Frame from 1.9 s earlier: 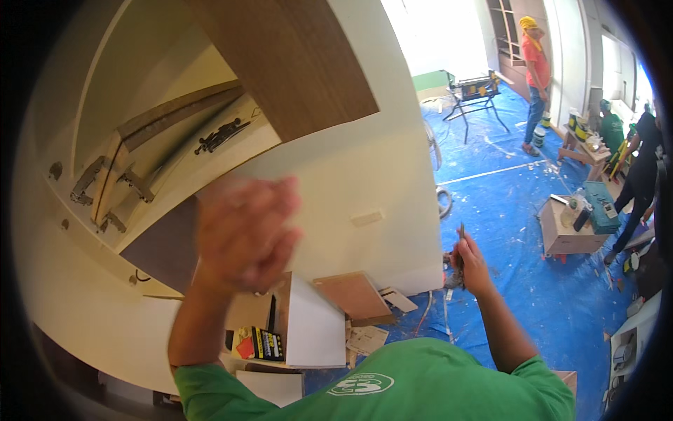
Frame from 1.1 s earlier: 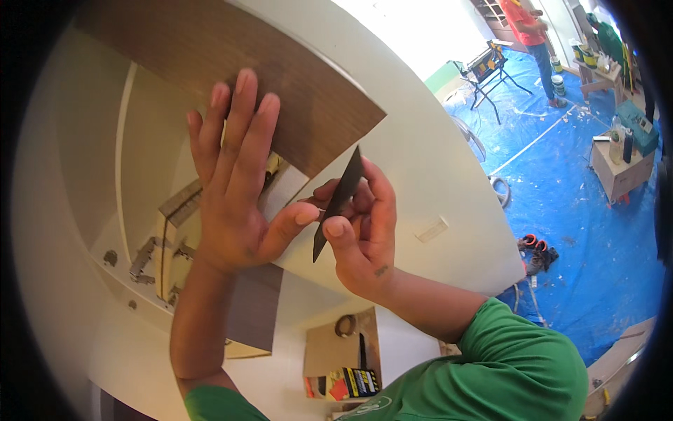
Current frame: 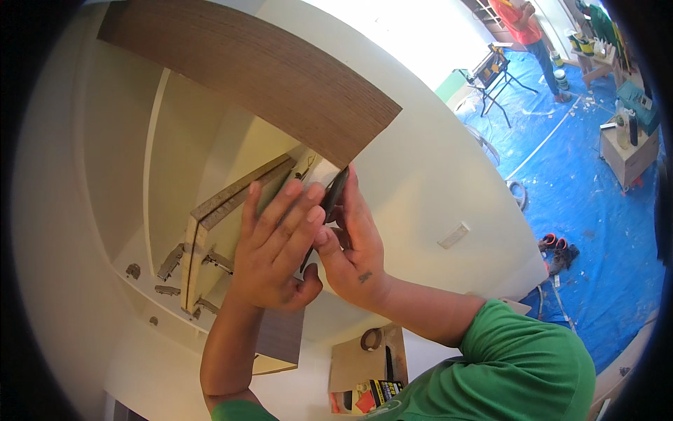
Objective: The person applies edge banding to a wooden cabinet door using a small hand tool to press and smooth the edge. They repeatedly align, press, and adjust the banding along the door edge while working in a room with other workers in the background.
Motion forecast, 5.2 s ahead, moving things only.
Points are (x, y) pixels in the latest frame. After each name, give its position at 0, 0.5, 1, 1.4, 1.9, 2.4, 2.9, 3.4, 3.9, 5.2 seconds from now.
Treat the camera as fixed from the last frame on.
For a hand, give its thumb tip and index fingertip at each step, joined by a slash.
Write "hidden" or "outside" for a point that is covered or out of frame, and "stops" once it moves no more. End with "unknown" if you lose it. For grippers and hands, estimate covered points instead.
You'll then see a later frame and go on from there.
flat dark metal blade: (332, 197) (337, 188) (334, 191) (332, 190) (333, 187) (340, 182) (333, 191) (335, 189) (342, 183) (341, 186)
left hand: (309, 252)/(317, 207) (306, 236)/(320, 201) (307, 237)/(316, 202) (310, 232)/(318, 199) (309, 230)/(318, 195) (313, 225)/(324, 189) (307, 234)/(318, 200) (309, 232)/(320, 197) (310, 226)/(325, 192) (315, 233)/(327, 202)
right hand: (311, 233)/(350, 163) (323, 237)/(351, 172) (318, 239)/(348, 172) (318, 235)/(344, 172) (318, 231)/(345, 170) (321, 224)/(349, 166) (317, 237)/(348, 173) (318, 233)/(349, 171) (322, 226)/(349, 167) (323, 236)/(351, 171)

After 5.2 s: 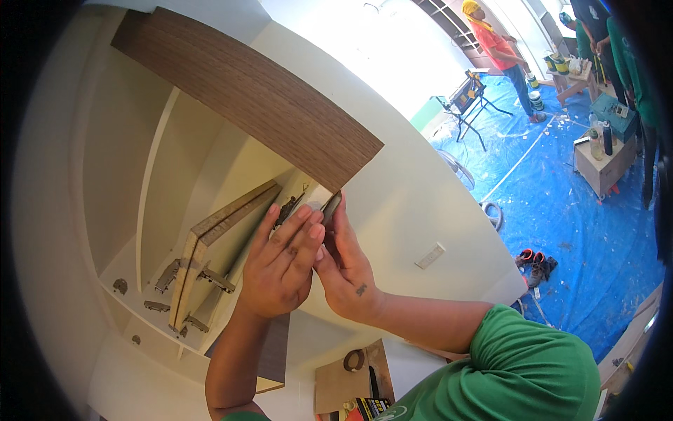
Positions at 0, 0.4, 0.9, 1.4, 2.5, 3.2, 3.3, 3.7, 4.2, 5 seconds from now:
left hand: (308, 249)/(320, 221) (309, 246)/(322, 218) (312, 242)/(323, 214) (309, 242)/(319, 214) (307, 261)/(314, 220) (304, 241)/(320, 216) (304, 241)/(319, 217) (308, 231)/(316, 207) stops
right hand: (314, 252)/(339, 195) (315, 249)/(339, 193) (318, 246)/(343, 189) (317, 243)/(341, 192) (324, 221)/(317, 216) (334, 205)/(329, 203) (333, 206)/(330, 206) (332, 205)/(330, 205) (336, 203)/(333, 204) (339, 198)/(337, 199)

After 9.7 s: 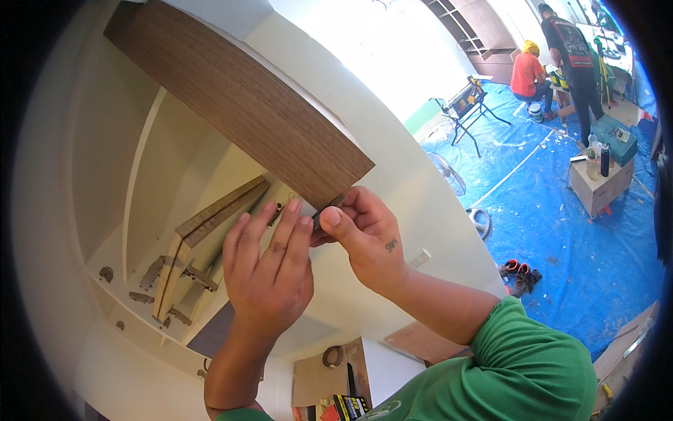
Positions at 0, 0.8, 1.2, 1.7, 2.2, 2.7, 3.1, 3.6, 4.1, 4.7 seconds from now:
flat dark metal blade: (327, 210) (324, 212) (326, 208) (332, 203) (336, 200) (340, 195) (339, 197) (342, 195) (344, 194) (346, 191)
left hand: (295, 241)/(304, 213) (309, 229)/(319, 197) (310, 225)/(318, 199) (306, 227)/(317, 201) (307, 225)/(319, 197) (312, 222)/(321, 192) (311, 225)/(321, 196) (311, 221)/(323, 192) (318, 217)/(329, 187) (316, 221)/(329, 189)
right hand: (329, 211)/(328, 210) (317, 238)/(321, 199) (318, 226)/(315, 212) (324, 214)/(321, 210) (328, 206)/(323, 210) (339, 196)/(326, 202) (336, 202)/(328, 208) (339, 198)/(331, 203) (352, 186)/(334, 193) (349, 193)/(337, 200)

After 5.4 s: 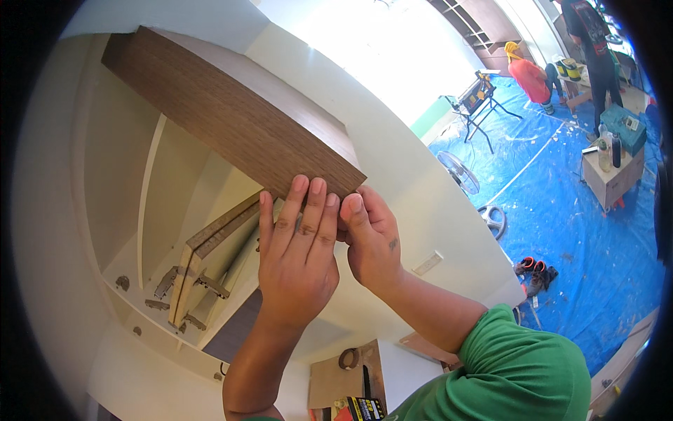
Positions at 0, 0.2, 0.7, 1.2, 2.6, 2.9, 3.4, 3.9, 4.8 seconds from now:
flat dark metal blade: (342, 205) (341, 206) (340, 208) (351, 200) hidden (411, 202) (571, 293) hidden hidden
left hand: (320, 229)/(329, 198) (318, 227)/(328, 199) (319, 233)/(326, 205) (326, 228)/(331, 199) (346, 222)/(345, 186) (401, 255)/(405, 212) (376, 178)/(379, 166) (476, 198)/(473, 199) (367, 286)/(343, 201)
right hand: (353, 198)/(340, 210) (345, 197)/(335, 206) (333, 218)/(330, 211) (345, 206)/(340, 210) (371, 184)/(354, 196) (420, 211)/(390, 208) (566, 265)/(566, 279) (605, 330)/(613, 333) (620, 317)/(631, 314)

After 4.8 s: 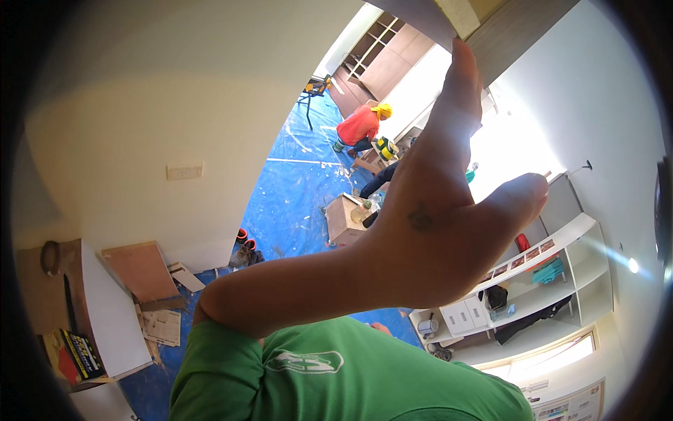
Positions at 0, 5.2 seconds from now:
right hand: (359, 327)/(366, 330) (322, 339)/(322, 343)

